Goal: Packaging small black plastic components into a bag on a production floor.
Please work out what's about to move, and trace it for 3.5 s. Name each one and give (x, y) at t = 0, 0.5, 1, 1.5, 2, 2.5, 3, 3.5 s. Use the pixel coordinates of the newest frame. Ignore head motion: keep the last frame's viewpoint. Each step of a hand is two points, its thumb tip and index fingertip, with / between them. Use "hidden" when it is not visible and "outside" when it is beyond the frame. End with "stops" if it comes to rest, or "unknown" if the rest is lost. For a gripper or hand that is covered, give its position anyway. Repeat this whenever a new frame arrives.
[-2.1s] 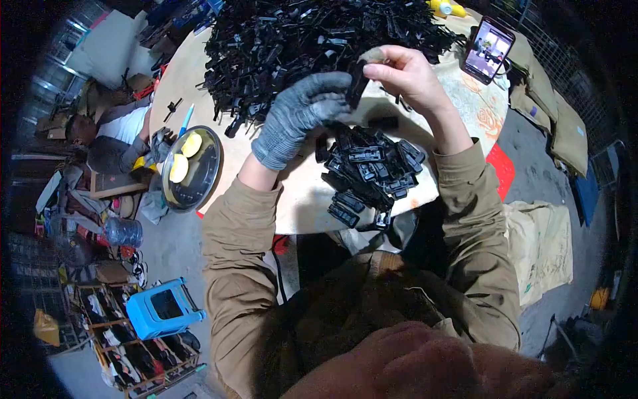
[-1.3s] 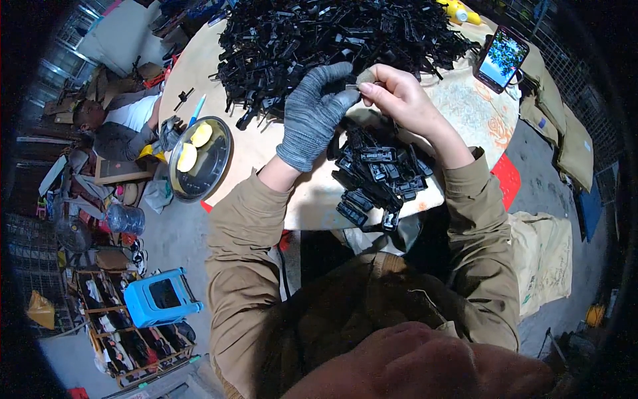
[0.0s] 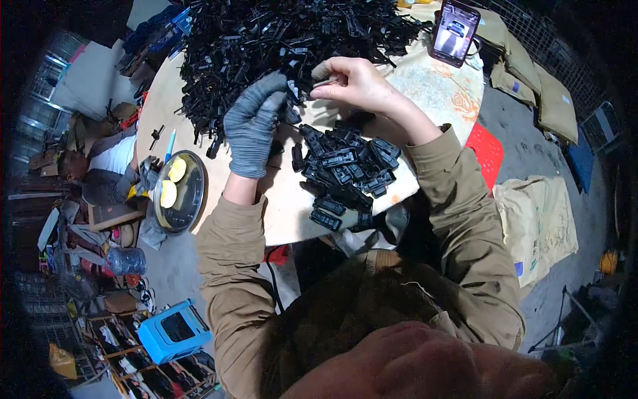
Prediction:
small metal trimming blade: (322, 84) (307, 89) (320, 73) (309, 87) (298, 99) (298, 99) (298, 105) (318, 89)
black plastic clip: (293, 93) (284, 98) (310, 98) (295, 110) (286, 99) (283, 103) (283, 106) (287, 101)
left hand: (279, 96)/(281, 82) (258, 92)/(264, 81) (298, 115)/(299, 92) (313, 124)/(302, 108) (303, 105)/(288, 84) (302, 105)/(288, 87) (295, 110)/(286, 94) (269, 94)/(280, 76)
right hand: (316, 93)/(317, 79) (306, 114)/(296, 87) (312, 82)/(306, 74) (307, 114)/(294, 108) (305, 99)/(306, 103) (306, 100)/(306, 107) (301, 105)/(308, 120) (307, 99)/(309, 90)

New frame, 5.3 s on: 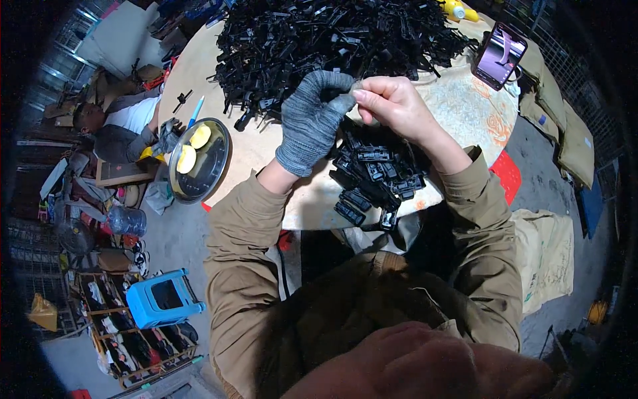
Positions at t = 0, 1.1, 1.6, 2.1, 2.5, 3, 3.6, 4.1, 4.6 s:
small metal trimming blade: (350, 93) (411, 38) (381, 75) (365, 77) (345, 92) (348, 92) (362, 83) stops
black plastic clip: (334, 94) (411, 131) hidden hidden hidden hidden hidden hidden hidden
black plastic clip: hidden hidden (358, 93) (349, 90) (332, 88) (332, 98) (347, 83) (361, 104) (345, 85)
left hand: (350, 97)/(346, 82) (389, 142)/(391, 108) (350, 102)/(350, 69) (351, 101)/(359, 75) (354, 100)/(345, 79) (352, 100)/(347, 91) (365, 106)/(346, 59) (356, 114)/(368, 103) (348, 95)/(340, 85)
right hand: (355, 94)/(351, 106) (406, 44)/(413, 42) (372, 85)/(361, 75) (357, 80)/(350, 72) (356, 89)/(355, 103) (352, 96)/(347, 104) (353, 90)/(357, 82) (367, 90)/(359, 88) (364, 84)/(359, 84)

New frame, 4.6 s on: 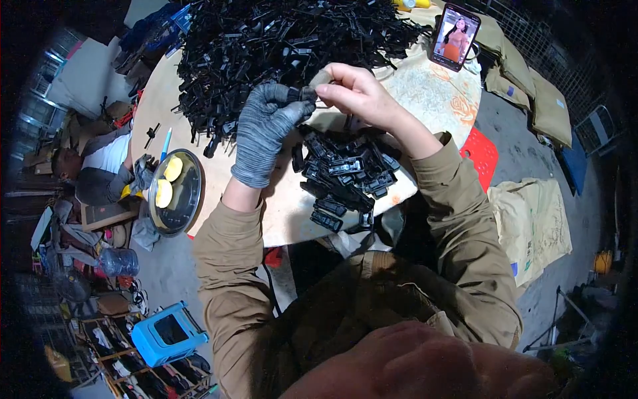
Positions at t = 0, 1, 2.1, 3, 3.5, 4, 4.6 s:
small metal trimming blade: (313, 91) (305, 104) hidden (316, 97) (307, 119) (305, 111) (303, 102)
black plastic clip: (298, 96) (292, 112) hidden hidden hidden hidden hidden
black plastic clip: hidden hidden (307, 93) (292, 88) (287, 103) (294, 84) (288, 103)
left hand: (302, 105)/(293, 97) (306, 110)/(301, 97) (287, 98)/(280, 80) (300, 107)/(278, 73) (279, 119)/(289, 69) (292, 100)/(277, 74) (305, 107)/(298, 91)
right hand: (316, 92)/(312, 93) (308, 107)/(312, 117) (326, 101)/(334, 96) (317, 102)/(317, 95) (307, 127)/(306, 120) (314, 94)/(307, 80) (309, 101)/(310, 115)

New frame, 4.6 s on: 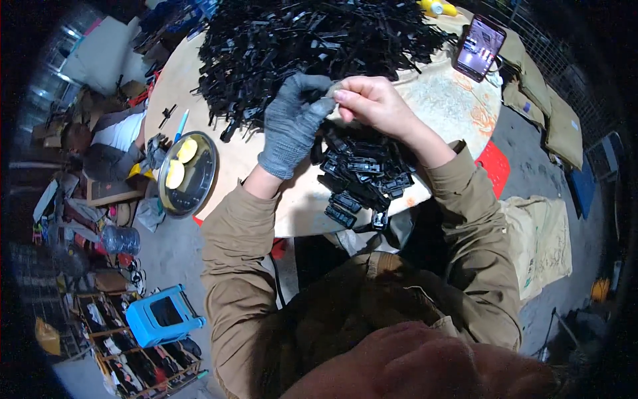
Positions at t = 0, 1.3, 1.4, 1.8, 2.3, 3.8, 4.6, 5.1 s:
small metal trimming blade: (330, 96) hidden hidden (338, 90) (333, 97) hidden (333, 93) (326, 112)
black plastic clip: (315, 95) (348, 121) (351, 122) (321, 90) (313, 102) hidden hidden hidden
black plastic clip: hidden hidden hidden hidden hidden (337, 80) (327, 90) (324, 97)
left hand: (332, 100)/(326, 84) (347, 132)/(352, 121) (351, 135)/(352, 129) (336, 101)/(324, 90) (332, 103)/(324, 84) (323, 92)/(324, 80) (338, 112)/(315, 64) (326, 122)/(320, 71)
right hand: (336, 95)/(335, 109) (350, 107)/(348, 105) (350, 109)/(347, 107) (348, 89)/(343, 92) (338, 96)/(337, 105) (351, 84)/(361, 77) (335, 96)/(345, 109) (332, 115)/(358, 119)

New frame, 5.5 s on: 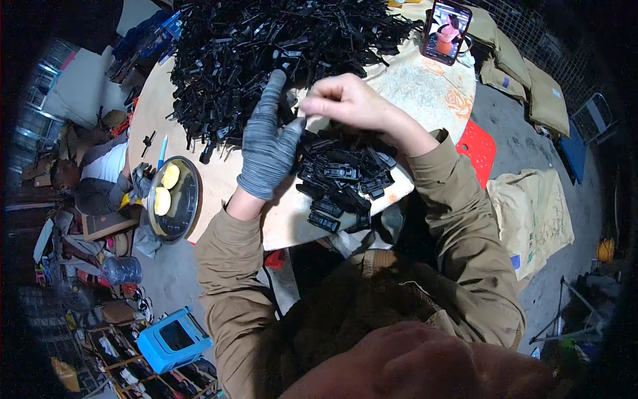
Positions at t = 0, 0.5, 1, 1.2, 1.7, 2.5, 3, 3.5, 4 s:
small metal trimming blade: (296, 115) (297, 108) (297, 104) (296, 103) (298, 105) (316, 103) (300, 105) stops
black plastic clip: (286, 108) (285, 102) (288, 99) (286, 101) (285, 112) (299, 116) (288, 103) (289, 109) (286, 116)
left hand: (303, 118)/(279, 76) (298, 118)/(281, 82) (299, 113)/(282, 88) (300, 112)/(283, 90) (297, 112)/(286, 96) (325, 130)/(316, 88) (304, 114)/(294, 87) (306, 114)/(295, 95) (303, 114)/(299, 104)
right hand: (303, 106)/(316, 115) (304, 104)/(299, 107) (306, 102)/(305, 110) (304, 101)/(304, 109) (300, 104)/(307, 122) (300, 116)/(304, 98) (310, 101)/(308, 106) (307, 108)/(311, 119) (303, 108)/(310, 120)

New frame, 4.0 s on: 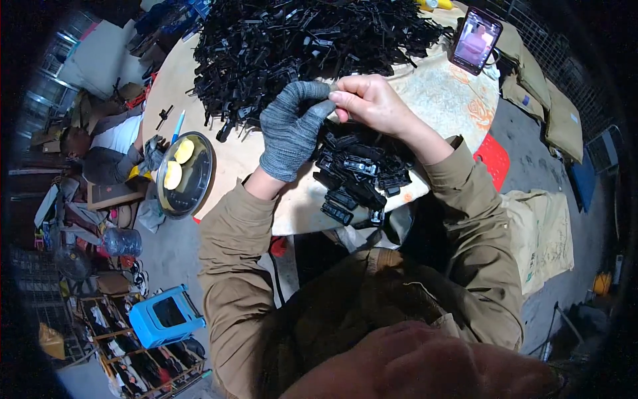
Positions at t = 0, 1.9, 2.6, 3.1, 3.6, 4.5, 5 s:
small metal trimming blade: (328, 96) (360, 50) (343, 87) (341, 88) (327, 94) (355, 70) (344, 80)
black plastic clip: (312, 103) (362, 110) hidden hidden hidden hidden hidden
black plastic clip: hidden (349, 72) (317, 88) (321, 93) (317, 91) (332, 73) (340, 105)
left hand: (330, 102)/(327, 93) (345, 112)/(327, 73) (320, 93)/(316, 69) (339, 108)/(327, 75) (331, 100)/(322, 78) (336, 104)/(314, 63) (343, 120)/(349, 110)
right hand: (331, 97)/(336, 110) (355, 60)/(358, 55) (332, 100)/(335, 93) (326, 98)/(335, 98) (333, 94)/(338, 107) (344, 81)/(344, 72) (345, 99)/(332, 92)

